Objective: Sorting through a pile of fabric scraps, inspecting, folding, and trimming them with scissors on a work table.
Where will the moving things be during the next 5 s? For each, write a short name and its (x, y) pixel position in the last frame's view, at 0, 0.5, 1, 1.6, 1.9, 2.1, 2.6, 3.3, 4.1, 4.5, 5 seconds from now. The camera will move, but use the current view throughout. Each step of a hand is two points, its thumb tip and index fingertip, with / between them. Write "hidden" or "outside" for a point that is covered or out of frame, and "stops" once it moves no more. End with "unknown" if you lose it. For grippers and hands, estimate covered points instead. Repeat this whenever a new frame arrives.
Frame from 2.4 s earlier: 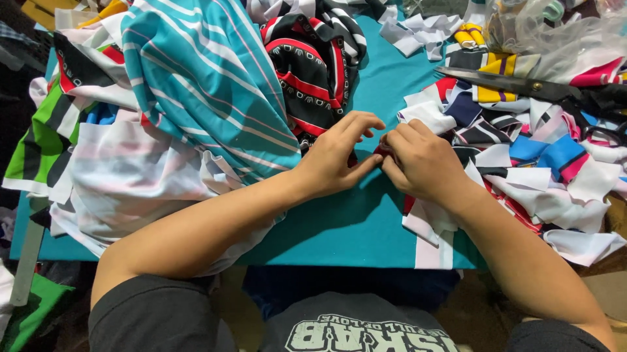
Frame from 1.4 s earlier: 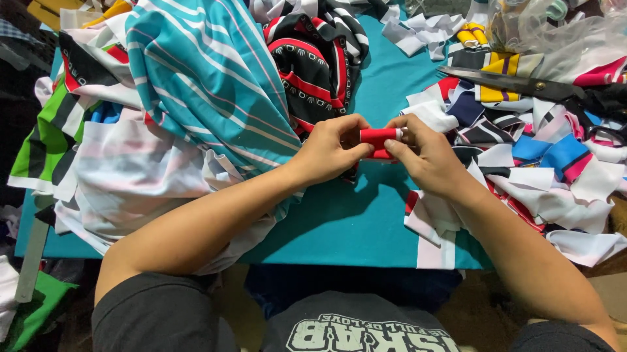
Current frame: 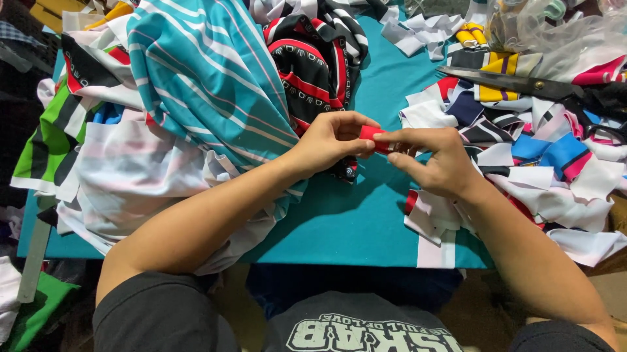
small rolled red fabric strip: (377, 139) (380, 140) (406, 152) (601, 38) (549, 18) (519, 24) hidden hidden hidden hidden hidden
long red, black and white fabric strip: (431, 225) (431, 225) (431, 225) (431, 225) (431, 225) (431, 225) (431, 225) (445, 194) (384, 204) (402, 154) (400, 157)
teal fabric with white stripes: (214, 83) (214, 83) (214, 83) (214, 83) (214, 83) (214, 83) (214, 83) (214, 83) (214, 83) (214, 94) (199, 85)
large white fabric with faint pink stripes: (145, 176) (145, 176) (145, 176) (145, 176) (145, 176) (145, 176) (145, 176) (145, 176) (145, 176) (145, 176) (136, 202)
left hand: (375, 144)/(381, 125) (378, 146)/(381, 128) (400, 160)/(399, 149) (435, 158)/(450, 144) (428, 147)/(436, 139) (430, 143)/(437, 136) (433, 121)/(439, 116) (436, 209)/(438, 205) (369, 165)/(377, 160) (266, 236)/(295, 199) (125, 100)/(145, 100)
right hand: (389, 148)/(377, 134) (385, 149)/(378, 130) (417, 163)/(411, 145) (618, 38)/outside (584, 9)/(588, 22) (542, 18)/(550, 31) (555, 96)/(588, 45) (463, 188)/(461, 181) (386, 193)/(370, 151) (409, 128)/(403, 114) (431, 141)/(405, 117)

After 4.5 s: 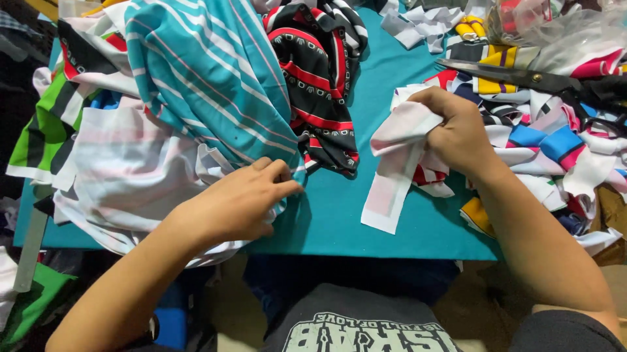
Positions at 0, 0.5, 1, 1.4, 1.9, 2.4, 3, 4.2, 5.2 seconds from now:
long red, black and white fabric strip: (402, 147) (400, 149) (391, 160) (391, 159) (387, 161) (386, 162) (411, 130) (421, 108) (435, 145)
teal fabric with white stripes: (214, 83) (198, 74) (217, 77) (212, 80) stops
large white fabric with faint pink stripes: (137, 168) (134, 191) (157, 190) (128, 158) stops
left hand: (265, 227)/(294, 191) (123, 87)/(144, 87) (168, 103)/(170, 90) (346, 150)/(344, 137) unknown
right hand: (409, 120)/(403, 106) (430, 133)/(406, 110) (419, 140)/(392, 121) (419, 144)/(392, 123) (411, 141)/(388, 123) (411, 139)/(387, 121) (422, 129)/(420, 106) (454, 109)/(435, 92) (467, 133)/(443, 153)

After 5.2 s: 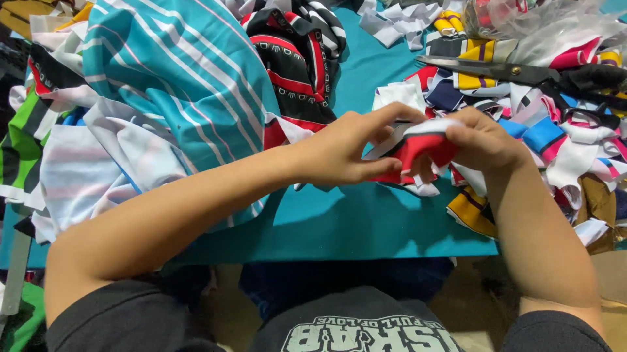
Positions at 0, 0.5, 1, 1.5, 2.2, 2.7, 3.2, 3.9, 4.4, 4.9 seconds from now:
long red, black and white fabric strip: (416, 145) (390, 130) (390, 125) (381, 134) (372, 124) (345, 96) (364, 116) (371, 123) (342, 98) (369, 113)
left hand: (402, 167)/(426, 122) (377, 130)/(407, 109) (382, 137)/(405, 82) (384, 135)/(381, 124) (350, 81)/(350, 73) (286, 32)/(287, 11) (323, 88)/(340, 56) (368, 116)/(365, 100) (325, 69)/(309, 36) (304, 92)/(317, 51)
right hand: (447, 132)/(425, 153) (404, 144)/(407, 119) (397, 145)/(393, 126) (390, 137)/(380, 128) (397, 154)/(367, 142) (394, 157)/(375, 167) (405, 141)/(382, 136) (379, 148)/(366, 118) (386, 164)/(378, 164) (401, 128)/(394, 119)

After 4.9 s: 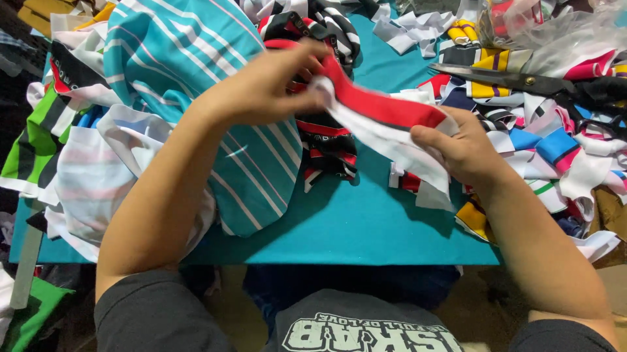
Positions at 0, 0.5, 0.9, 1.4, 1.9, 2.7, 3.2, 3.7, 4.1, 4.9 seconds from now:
long red, black and white fabric strip: (382, 119) (396, 159) (355, 125) (373, 155) (365, 160) (375, 147) (389, 108) (363, 105) (378, 113) (385, 127)
left hand: (318, 96)/(333, 57) (379, 157)/(411, 139) (348, 110)/(370, 94) (351, 116)/(371, 100) (336, 126)/(351, 120) (348, 144)/(363, 137) (337, 100)/(348, 92) (296, 34)/(299, 12) (346, 84)/(349, 80) (378, 118)/(386, 127)
right hand: (413, 135)/(406, 126) (402, 154)/(389, 158) (377, 175)/(367, 142) (396, 150)/(381, 151) (389, 179)/(369, 155) (411, 140)/(392, 139) (414, 122)/(416, 112) (464, 88)/(467, 81) (406, 128)/(408, 120) (391, 128)/(389, 126)

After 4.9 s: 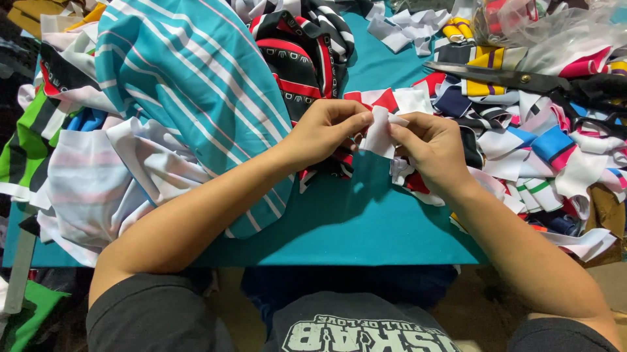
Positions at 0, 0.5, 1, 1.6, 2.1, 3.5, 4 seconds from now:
long red, black and white fabric strip: (380, 125) (378, 130) (379, 130) (378, 134) (373, 144) (363, 119) (365, 136)
left hand: (373, 116)/(382, 125) (379, 129)/(375, 132) (376, 132)/(372, 128) (383, 140)/(376, 126) (382, 152)/(381, 141) (381, 169)/(369, 167) (385, 154)/(374, 147)
right hand: (387, 126)/(384, 124) (388, 125)/(378, 128) (395, 124)/(381, 129) (382, 139)/(374, 137) (383, 148)/(374, 149) (312, 226)/(302, 154) (433, 114)/(426, 94)

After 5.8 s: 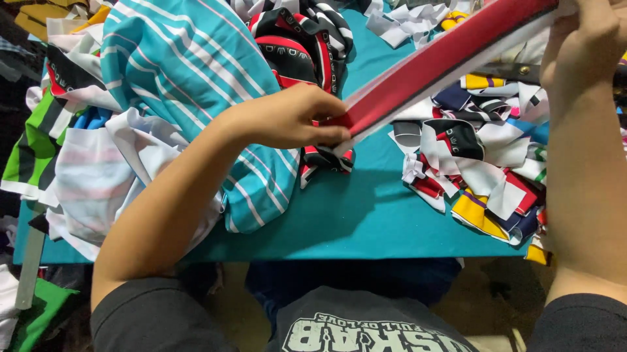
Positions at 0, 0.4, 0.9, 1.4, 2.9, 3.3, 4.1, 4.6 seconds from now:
long red, black and white fabric strip: (446, 65) (420, 53) (382, 81) (377, 91) (414, 104) (417, 93) (366, 143) (364, 144)
left hand: (349, 131)/(353, 131) (303, 78)/(307, 71) (293, 85)/(289, 50) (288, 78)/(284, 60) (332, 134)/(326, 127) (356, 150)/(348, 138) (354, 151)/(355, 142) (354, 149)/(361, 143)
right hand: outside (556, 20)/(548, 4) (468, 67)/(464, 58) (467, 75)/(465, 63) (493, 71)/(501, 67) (475, 35)/(489, 36) (368, 137)/(368, 134) (360, 137)/(362, 136)

